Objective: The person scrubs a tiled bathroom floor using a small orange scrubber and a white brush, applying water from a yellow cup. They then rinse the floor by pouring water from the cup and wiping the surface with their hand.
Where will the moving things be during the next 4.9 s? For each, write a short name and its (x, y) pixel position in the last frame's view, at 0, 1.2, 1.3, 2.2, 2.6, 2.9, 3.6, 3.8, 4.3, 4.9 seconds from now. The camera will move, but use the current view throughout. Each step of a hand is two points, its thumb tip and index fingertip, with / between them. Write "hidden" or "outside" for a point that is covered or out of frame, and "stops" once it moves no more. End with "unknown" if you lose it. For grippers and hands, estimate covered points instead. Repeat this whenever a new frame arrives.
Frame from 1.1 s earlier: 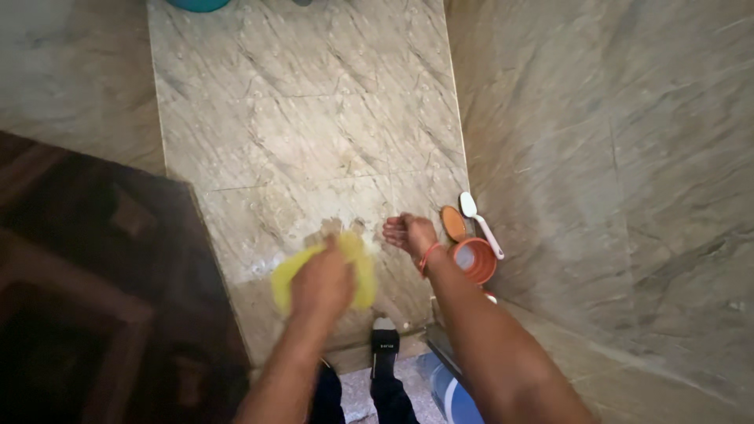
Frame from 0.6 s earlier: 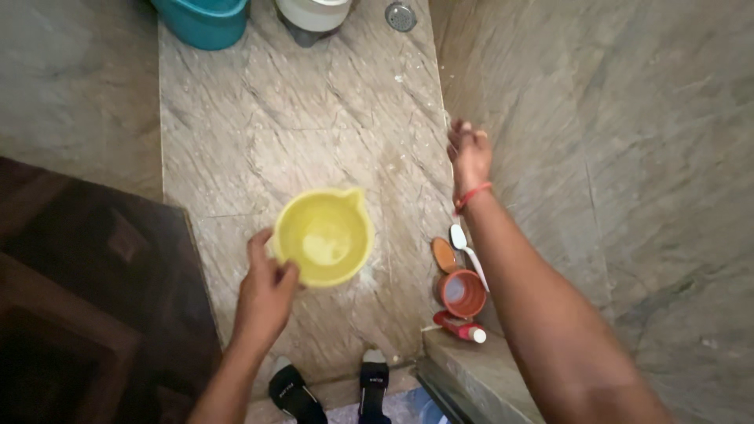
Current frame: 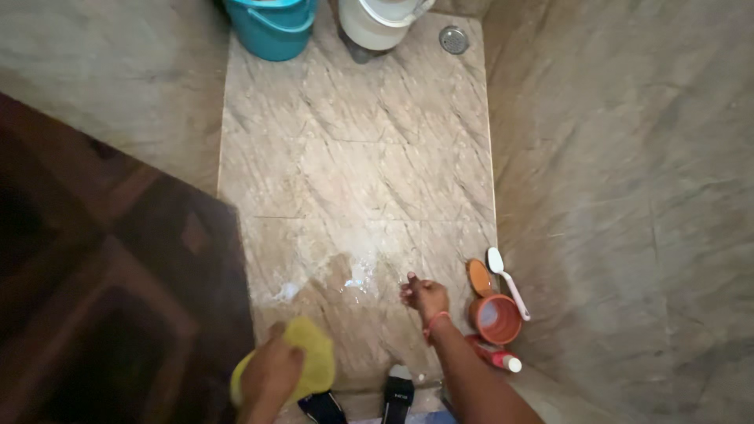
yellow plastic mug: (297, 360) (265, 297) (269, 299) (394, 235) (371, 152) (337, 110) outside outside (351, 67) (343, 82)
left hand: (295, 351)/(279, 322) (244, 321)/(218, 305) (246, 320)/(223, 302) (366, 249)/(347, 222) (349, 152)/(340, 127) (336, 110)/(333, 96) outside outside (327, 74)/(313, 54) (326, 106)/(304, 101)
right hand: (410, 276)/(408, 285) (458, 264)/(457, 265) (462, 264)/(459, 265) (501, 246)/(492, 251) (488, 190)/(467, 189) (429, 153)/(410, 156) outside/(480, 3) outside (521, 33)/(525, 21) (480, 101)/(481, 93)

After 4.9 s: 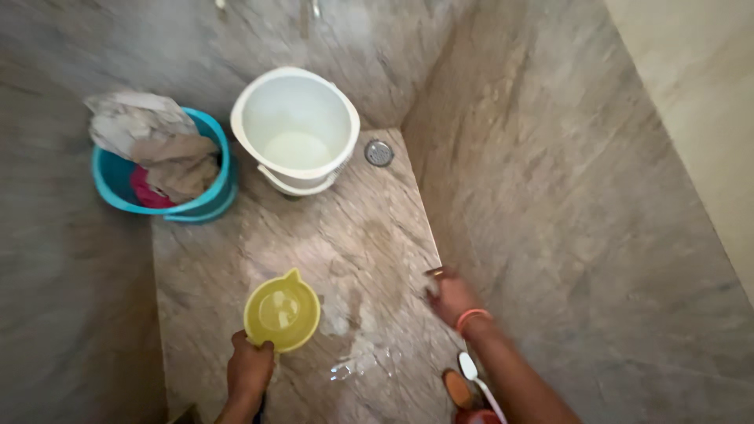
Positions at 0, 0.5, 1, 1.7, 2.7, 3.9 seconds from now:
yellow plastic mug: (282, 313) (342, 337) (410, 326) (443, 325) (445, 313) (445, 313)
left hand: (268, 346)/(246, 339) (334, 364)/(314, 358) (391, 335)/(383, 325) (426, 334)/(422, 330) (409, 334)/(399, 314) (368, 377)/(353, 371)
right hand: (429, 290)/(429, 276) (374, 345)/(372, 346) (422, 343)/(427, 346) (455, 338)/(458, 339) (456, 344)/(470, 330) (488, 398)/(489, 397)

